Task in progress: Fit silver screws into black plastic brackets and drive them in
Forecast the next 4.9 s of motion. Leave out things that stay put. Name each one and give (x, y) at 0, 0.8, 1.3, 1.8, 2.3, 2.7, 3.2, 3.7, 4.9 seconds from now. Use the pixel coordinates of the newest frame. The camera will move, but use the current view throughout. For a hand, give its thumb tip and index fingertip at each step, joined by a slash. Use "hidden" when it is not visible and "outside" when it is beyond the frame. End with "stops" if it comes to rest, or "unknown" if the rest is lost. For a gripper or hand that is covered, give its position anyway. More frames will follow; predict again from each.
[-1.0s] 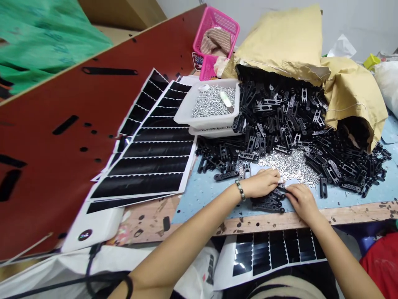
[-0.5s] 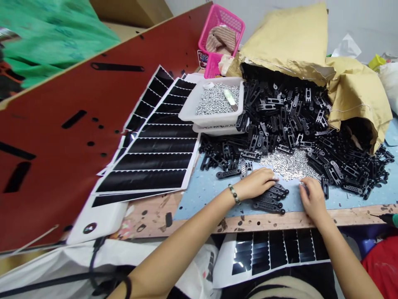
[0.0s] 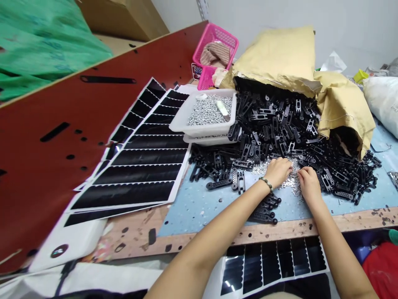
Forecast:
left hand: (291, 169)/(291, 171) (270, 183)/(271, 185) (270, 199)/(270, 206) (279, 181)/(283, 180) (285, 168)/(287, 168) (283, 172)/(288, 168) (293, 167)/(294, 170) (261, 201)/(267, 200) (269, 219)/(272, 221)
right hand: (298, 174)/(296, 174) (275, 196)/(272, 200) (291, 174)/(289, 173) (296, 170)/(291, 169) (286, 202)/(284, 201) (265, 207)/(261, 210) (289, 188)/(283, 186) (297, 174)/(293, 176) (296, 225)/(293, 218)

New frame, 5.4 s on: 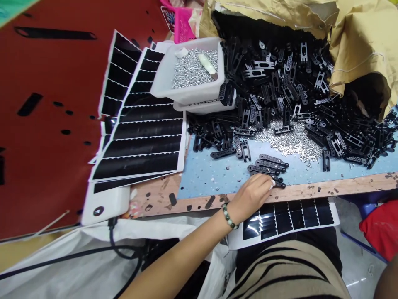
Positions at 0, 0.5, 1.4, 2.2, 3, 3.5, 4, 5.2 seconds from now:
green electric screwdriver: hidden (367, 176) (331, 141) (335, 150) (331, 155) (325, 140) (340, 164) (344, 162)
left hand: (272, 186)/(274, 189) (271, 189)/(265, 158) (277, 184)/(272, 156) (277, 182)/(272, 157) (278, 181)/(273, 157) (277, 181)/(274, 160) (278, 181)/(273, 156) (278, 180)/(273, 156)

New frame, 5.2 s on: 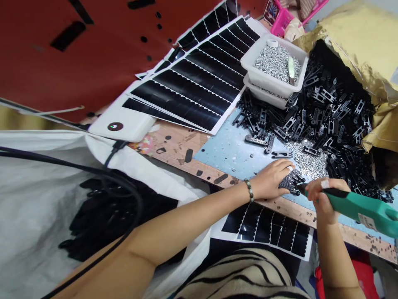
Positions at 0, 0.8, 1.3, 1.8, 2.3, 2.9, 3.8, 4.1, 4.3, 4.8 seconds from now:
green electric screwdriver: (357, 208) (382, 217) (394, 222) stops
bunch of black plastic brackets: (293, 181) (292, 181) (295, 174) (287, 175) stops
strip of black stickers: hidden hidden hidden hidden hidden hidden (333, 233) (309, 194) (287, 184) (266, 202)
left hand: (290, 192)/(298, 169) (288, 189)/(296, 167) (294, 181)/(300, 163) (273, 262)/(294, 256) (271, 260)/(288, 242) (298, 231)/(307, 224) (341, 217)/(348, 250) (321, 206)/(320, 196) (295, 190)/(299, 177) (267, 197)/(268, 199)

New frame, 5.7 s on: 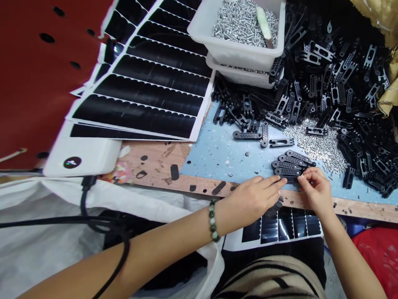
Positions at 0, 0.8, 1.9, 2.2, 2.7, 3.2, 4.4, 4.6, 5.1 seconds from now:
strip of black stickers: (274, 206) (266, 176) (269, 183) (269, 184) (267, 186) (266, 170) (273, 180) (272, 180) (277, 180)
left hand: (274, 198)/(278, 197) (273, 174)/(277, 180) (275, 180)/(283, 179) (267, 170)/(278, 164) (263, 177)/(279, 170) (270, 168)/(283, 161) (270, 178)/(285, 166) (269, 178)/(284, 166) (276, 177)/(289, 163)
right hand: (299, 177)/(300, 183) (284, 179)/(280, 166) (289, 174)/(292, 164) (291, 170)/(288, 167) (291, 165)/(288, 168) (284, 173)/(280, 169) (298, 155)/(298, 157) stops

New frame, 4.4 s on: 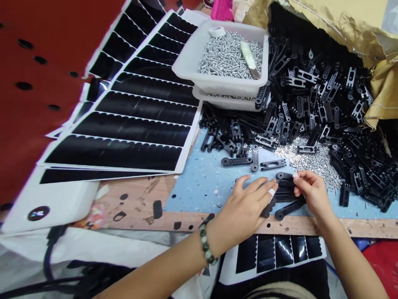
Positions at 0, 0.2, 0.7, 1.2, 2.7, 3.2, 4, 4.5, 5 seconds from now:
bunch of black plastic brackets: (286, 192) (286, 192) (286, 192) (286, 192) (286, 192) (284, 195) (284, 209) (281, 191) (280, 190)
left hand: (264, 206)/(280, 191) (263, 206)/(279, 191) (271, 204)/(284, 187) (274, 191)/(287, 186) (277, 196)/(290, 180) (286, 212)/(290, 173) (292, 196)/(298, 210) (279, 201)/(280, 174) (281, 206)/(280, 168)
right hand: (292, 178)/(292, 178) (293, 178)/(293, 179) (292, 179)/(292, 180) (286, 195)/(279, 190) (297, 176)/(297, 178) (293, 188)/(287, 177) (307, 188)/(300, 180) (296, 174)/(291, 175) (297, 204)/(291, 200)

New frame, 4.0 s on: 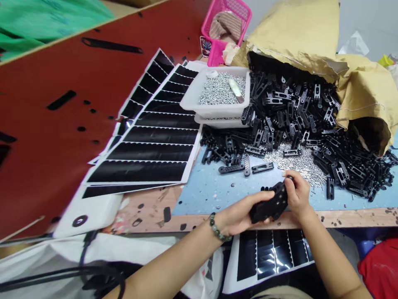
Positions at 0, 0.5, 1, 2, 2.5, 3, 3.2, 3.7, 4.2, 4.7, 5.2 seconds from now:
bunch of black plastic brackets: (271, 203) (271, 192) (269, 190) stops
strip of black stickers: hidden hidden hidden (269, 232) (263, 231) (257, 230) (258, 230) hidden hidden hidden hidden
left hand: (273, 189)/(281, 203) (269, 200)/(268, 176) (267, 201)/(260, 167) (266, 227)/(277, 207) (260, 223)/(276, 203) (260, 219)/(268, 205) (261, 220)/(270, 203) (255, 225)/(260, 199) (251, 218)/(255, 199) (252, 218)/(256, 200) (253, 214)/(260, 196)
right hand: (285, 182)/(281, 177) (282, 175)/(280, 178) (277, 195)/(272, 193) (284, 197)/(284, 199) (268, 223)/(261, 223) (276, 193)/(276, 194) (277, 193)/(277, 194) (257, 222)/(251, 226) (269, 187)/(272, 194) stops

